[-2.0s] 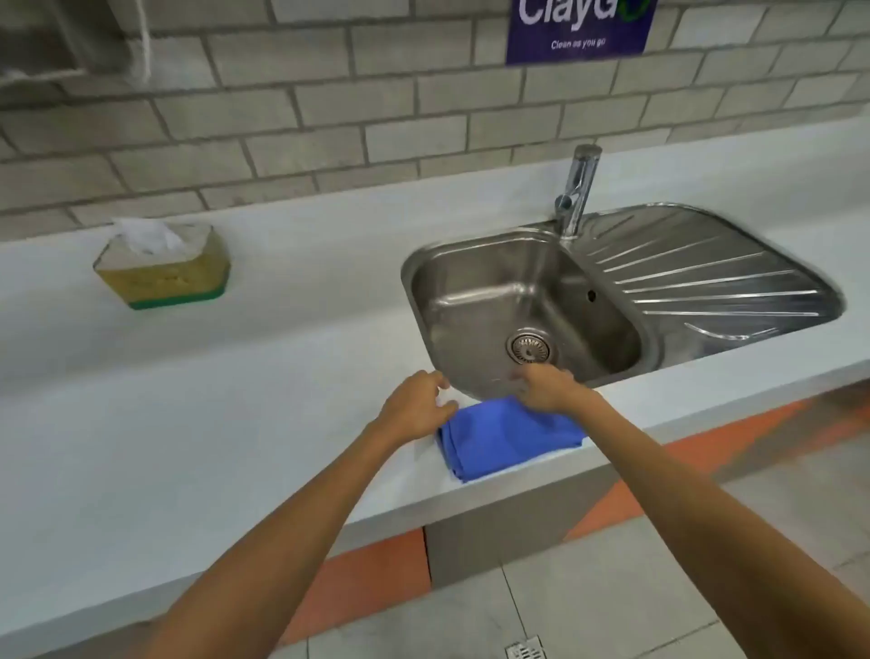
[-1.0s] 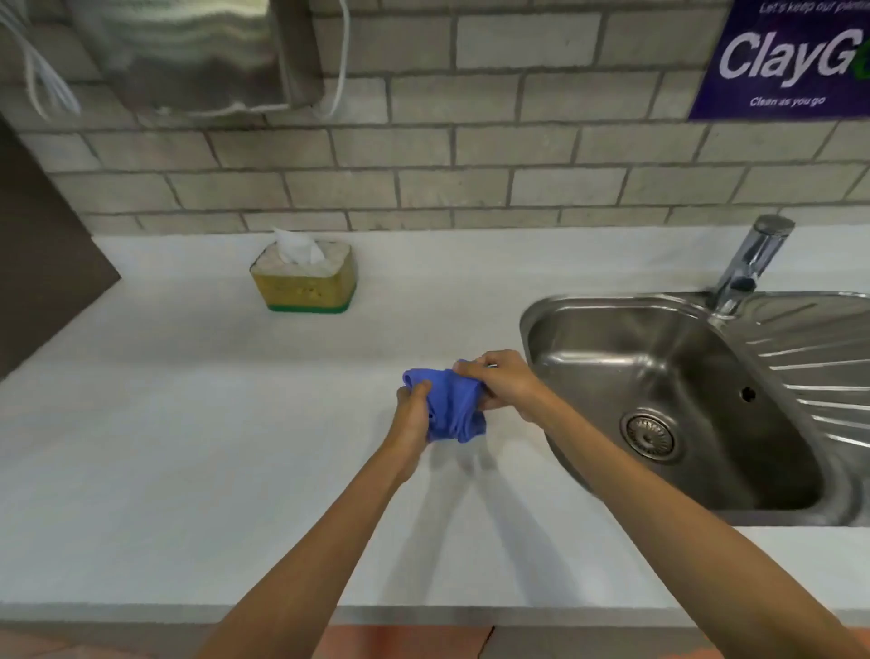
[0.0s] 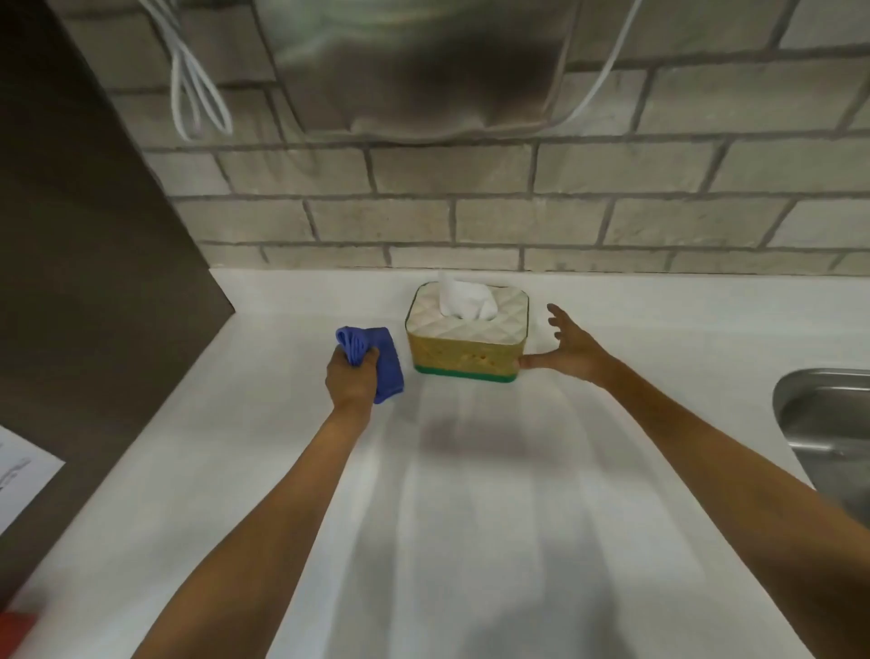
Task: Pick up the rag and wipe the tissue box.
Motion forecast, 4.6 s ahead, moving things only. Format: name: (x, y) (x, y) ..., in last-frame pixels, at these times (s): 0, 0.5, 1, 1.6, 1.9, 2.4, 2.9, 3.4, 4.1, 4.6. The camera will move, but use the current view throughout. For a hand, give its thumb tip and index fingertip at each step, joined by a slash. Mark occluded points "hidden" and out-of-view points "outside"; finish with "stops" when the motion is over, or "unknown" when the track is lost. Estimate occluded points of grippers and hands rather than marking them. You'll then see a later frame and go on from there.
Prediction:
blue rag: (375, 360) (390, 340) (423, 399) (509, 474) (529, 459) (612, 433) (633, 445) (626, 452) (580, 428) (680, 475)
yellow and green tissue box: (468, 333) (467, 332) (512, 394) (613, 485) (630, 479) (643, 460) (619, 452) (611, 446) (619, 442) (606, 428)
left hand: (372, 350)/(371, 352) (390, 333)/(389, 332) (423, 390)/(420, 391) (513, 453)/(512, 463) (551, 435)/(531, 434) (653, 470)/(622, 423) (706, 471)/(658, 409) (654, 471)/(631, 418) (601, 441)/(584, 395) (697, 514)/(739, 473)
right hand: (511, 363)/(545, 307) (497, 358)/(519, 283) (552, 436)/(574, 334) (680, 515)/(674, 405) (704, 485)/(685, 400) (696, 444)/(675, 385) (684, 440)/(679, 385) (680, 446)/(679, 388) (680, 442)/(683, 392) (683, 436)/(689, 391)

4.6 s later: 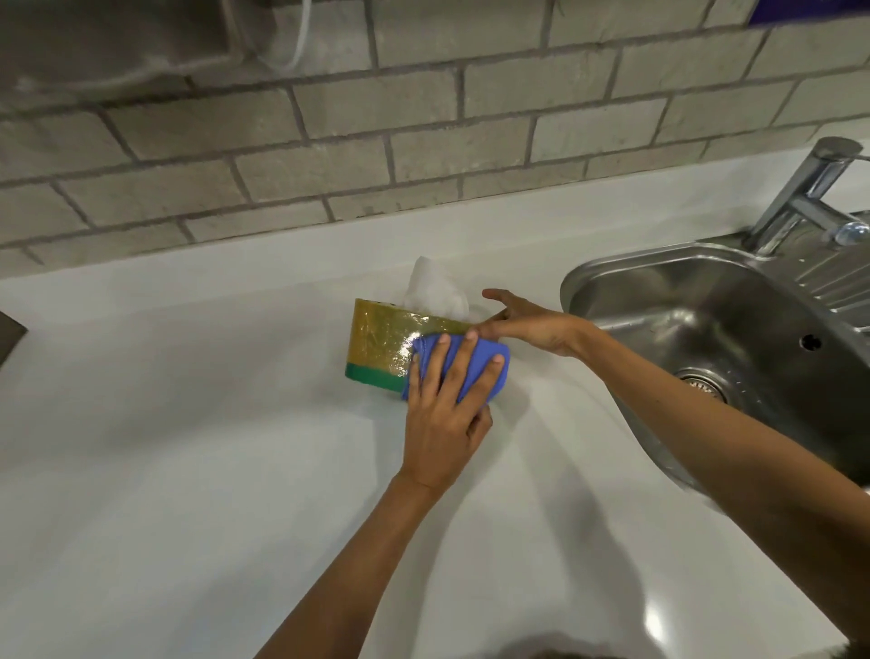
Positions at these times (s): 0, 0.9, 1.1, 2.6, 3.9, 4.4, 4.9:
blue rag: (459, 365) (375, 335) (429, 372) (378, 415) (361, 420) (353, 431) (350, 408)
yellow and green tissue box: (415, 347) (428, 351) (418, 348) (441, 390) (443, 378) stops
left hand: (476, 393)/(492, 350) (398, 347)/(381, 308) (451, 389)/(448, 347) (366, 388)/(372, 396) (348, 391)/(359, 393) (333, 406)/(350, 416) (332, 382)/(349, 388)
right hand: (468, 335)/(483, 298) (461, 345)/(474, 301) (462, 347)/(474, 299) (477, 414)/(508, 344) (519, 345)/(504, 349) (506, 420)/(517, 308) (485, 385)/(489, 315)

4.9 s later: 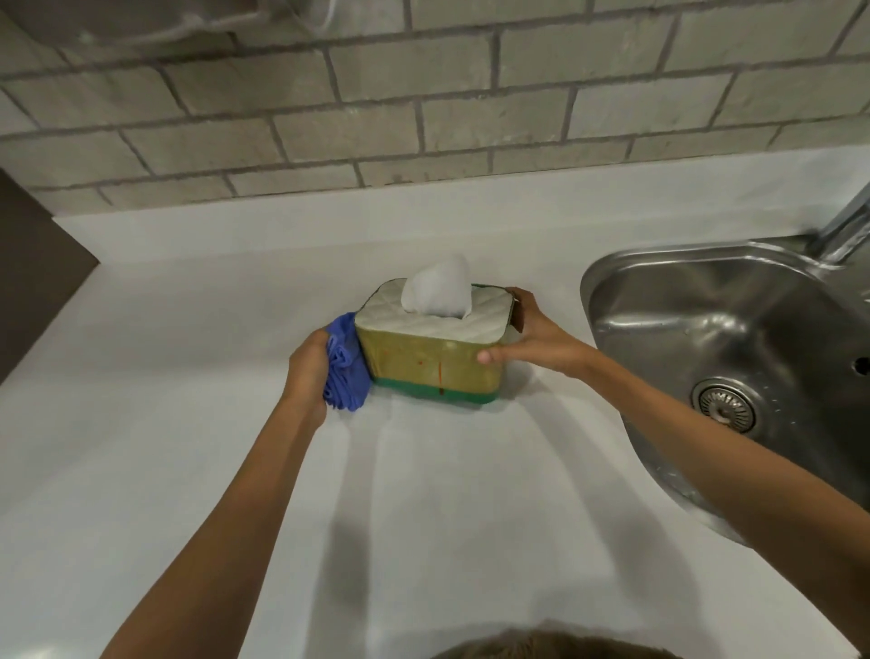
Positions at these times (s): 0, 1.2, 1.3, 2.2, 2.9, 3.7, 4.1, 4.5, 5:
blue rag: (347, 363) (461, 329) (434, 320) (421, 319) (483, 339) (444, 316) (397, 330) (443, 393) (423, 409)
yellow and green tissue box: (435, 342) (466, 327) (472, 326) (480, 333) (471, 325) (486, 329) (471, 330) (462, 340) (459, 352)
left hand: (333, 337)/(346, 344) (479, 341)/(468, 302) (447, 326)/(433, 293) (452, 322)/(434, 283) (521, 355)/(509, 311) (474, 327)/(453, 284) (402, 328)/(387, 307) (426, 372)/(421, 359) (405, 395)/(424, 397)
right hand: (473, 357)/(494, 292) (508, 306)/(495, 320) (504, 308)/(503, 316) (513, 323)/(517, 319) (543, 299)/(506, 318) (526, 307)/(518, 321) (500, 316)/(531, 298) (487, 349)/(522, 303) (541, 341)/(520, 336)

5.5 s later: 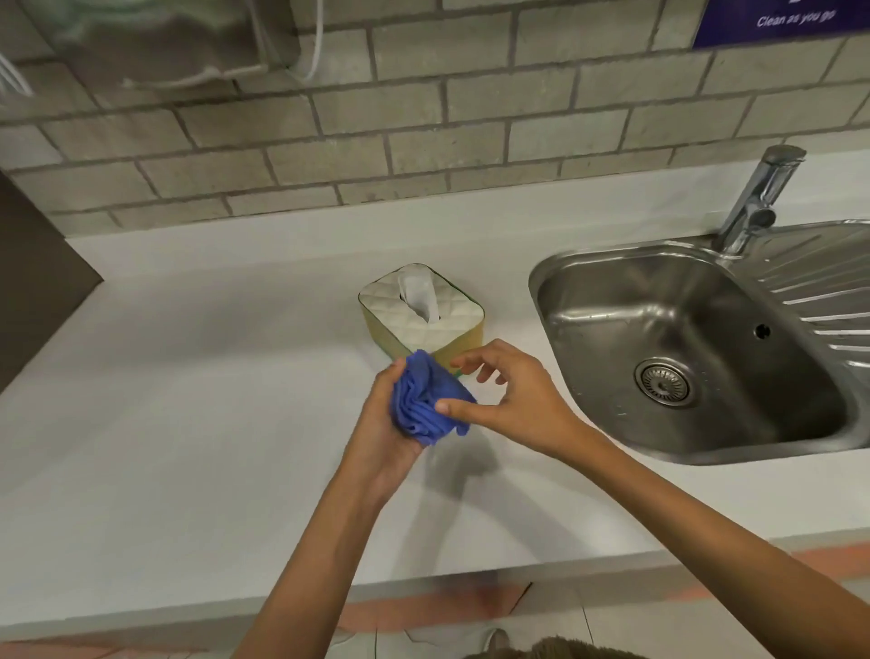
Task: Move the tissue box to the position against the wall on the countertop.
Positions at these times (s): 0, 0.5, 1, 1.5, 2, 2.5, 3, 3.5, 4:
blue rag: (427, 398) (494, 454) (622, 473) (652, 498) (662, 495) (662, 495) (662, 495) hidden hidden
yellow and green tissue box: (421, 318) (421, 318) (421, 318) (421, 318) (421, 318) (421, 318) (372, 297) (289, 258) (285, 252)
left hand: (401, 361)/(441, 366) (484, 425)/(512, 417) (566, 458)/(571, 456) (589, 469)/(572, 463) (418, 388)/(418, 390) (346, 283)/(357, 301) (302, 266)/(325, 281) (232, 253)/(257, 261) (230, 248)/(252, 253)
right hand: (436, 403)/(446, 366) (501, 430)/(494, 428) (699, 434)/(694, 446) (714, 440)/(707, 441) (535, 354)/(531, 347) (471, 335)/(474, 342) (418, 298)/(416, 300) (338, 243)/(321, 245) (331, 238)/(316, 239)

